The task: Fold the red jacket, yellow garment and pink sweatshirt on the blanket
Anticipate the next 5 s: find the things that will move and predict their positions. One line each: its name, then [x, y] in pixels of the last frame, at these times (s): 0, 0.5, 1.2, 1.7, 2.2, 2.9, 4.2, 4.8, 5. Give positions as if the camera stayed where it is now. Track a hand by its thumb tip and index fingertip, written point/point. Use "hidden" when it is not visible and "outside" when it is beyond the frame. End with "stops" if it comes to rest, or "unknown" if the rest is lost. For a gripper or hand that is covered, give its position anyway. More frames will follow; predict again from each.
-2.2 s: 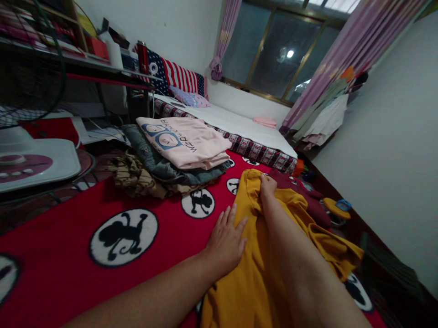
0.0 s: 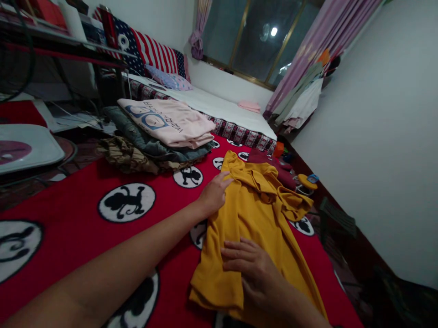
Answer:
yellow garment: [255, 224] [250, 225] [251, 220] [254, 219] [247, 222] [249, 223] [251, 222] [245, 220] [247, 223]
left hand: [222, 190]/[233, 181] [238, 215]/[236, 197] [234, 198]/[235, 191] [227, 181]/[229, 180] [234, 196]/[238, 192] [234, 186]/[235, 185] [245, 215]/[240, 218] [231, 201]/[230, 186] [230, 201]/[230, 180]
right hand: [237, 275]/[221, 273] [256, 196]/[260, 185] [322, 158]/[315, 154] [344, 164]/[320, 159] [256, 184]/[257, 188] [254, 194]/[260, 200] [241, 168]/[245, 172] [237, 162]/[240, 156] [245, 181]/[240, 173]

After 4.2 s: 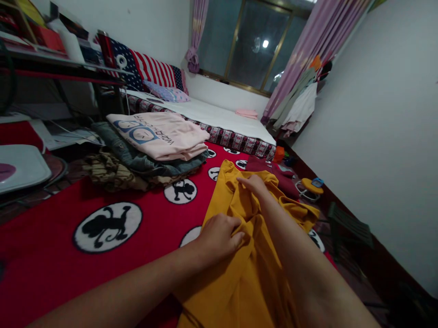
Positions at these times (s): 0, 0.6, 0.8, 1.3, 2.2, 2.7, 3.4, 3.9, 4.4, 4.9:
yellow garment: [250, 241] [245, 237] [247, 243] [252, 245] [251, 241] [251, 243] [247, 243] [252, 249] [253, 251] [254, 258]
left hand: [243, 235]/[238, 239] [227, 217]/[226, 199] [226, 218]/[226, 192] [225, 219]/[230, 207] [226, 194]/[229, 185] [229, 184]/[232, 182] [241, 211]/[238, 193] [242, 223]/[239, 204] [241, 223]/[239, 205] [237, 218]/[250, 207]
right hand: [238, 179]/[242, 183] [234, 172]/[237, 166] [242, 194]/[236, 184] [253, 263]/[241, 265] outside/[227, 302] outside/[239, 320] [257, 224]/[253, 216] [304, 210]/[298, 217] [299, 206]/[299, 208] [296, 163]/[284, 155]

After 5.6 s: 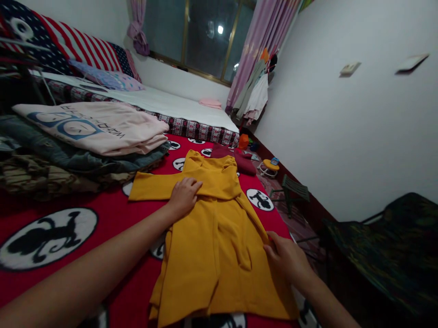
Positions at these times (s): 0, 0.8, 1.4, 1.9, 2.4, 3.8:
yellow garment: [215, 228] [202, 225] [199, 223] [202, 220] [201, 220] [206, 221]
left hand: [195, 193]/[203, 184] [176, 151]/[185, 144] [167, 248]/[182, 258] [193, 243]/[201, 248] [179, 256]/[192, 267] [191, 204]/[186, 214]
right hand: [268, 244]/[263, 235] [218, 257]/[212, 240] [217, 275]/[209, 264] [221, 247]/[218, 227] [222, 241]/[215, 242] [246, 185]/[233, 184]

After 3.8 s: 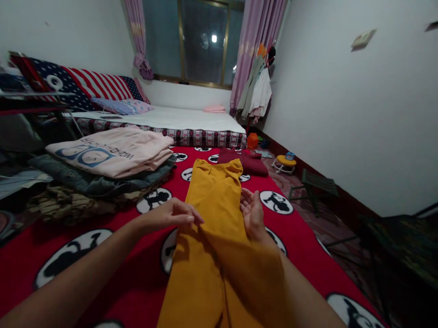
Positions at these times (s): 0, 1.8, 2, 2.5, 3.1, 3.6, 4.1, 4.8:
left hand: [196, 217]/[194, 228] [208, 190]/[207, 182] [208, 192]/[211, 187] [211, 210]/[219, 212] [204, 288]/[213, 294] [173, 277]/[197, 287] [178, 291]/[211, 288] [206, 213]/[199, 196]

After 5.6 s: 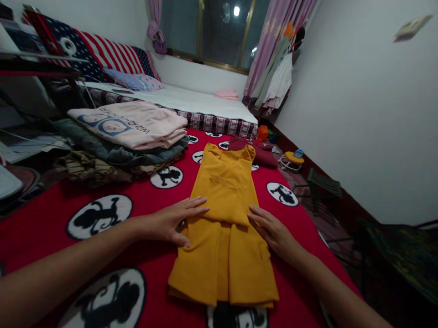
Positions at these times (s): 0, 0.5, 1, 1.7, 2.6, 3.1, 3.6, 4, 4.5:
yellow garment: [224, 213] [225, 213] [223, 226] [225, 185] [225, 186] [224, 186] [248, 135] [229, 185] [230, 186]
left hand: [191, 245]/[209, 209] [192, 224]/[210, 224] unknown
right hand: [257, 225]/[246, 215] [248, 231]/[237, 219] [250, 249]/[239, 246] [238, 181]/[236, 168] [249, 169]/[254, 166] [246, 172]/[252, 167] [272, 146]/[279, 137] [264, 200]/[259, 197] [261, 194]/[257, 195]

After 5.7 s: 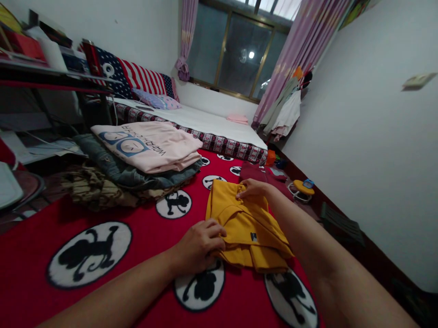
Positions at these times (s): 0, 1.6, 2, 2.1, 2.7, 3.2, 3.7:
yellow garment: [246, 224] [253, 181] [266, 158] [264, 178] [262, 173] [263, 179] [263, 179]
left hand: [215, 251]/[224, 251] [209, 231]/[217, 225] [206, 231]/[216, 225] [207, 231]/[216, 226] [211, 230]/[219, 225] [211, 230]/[219, 227] [209, 226]/[218, 217]
right hand: [239, 198]/[238, 191] [258, 151]/[261, 145] [281, 157]/[284, 158] [281, 170]/[286, 167] [258, 169]/[263, 165] [235, 190]/[243, 177] [228, 219]/[232, 205]

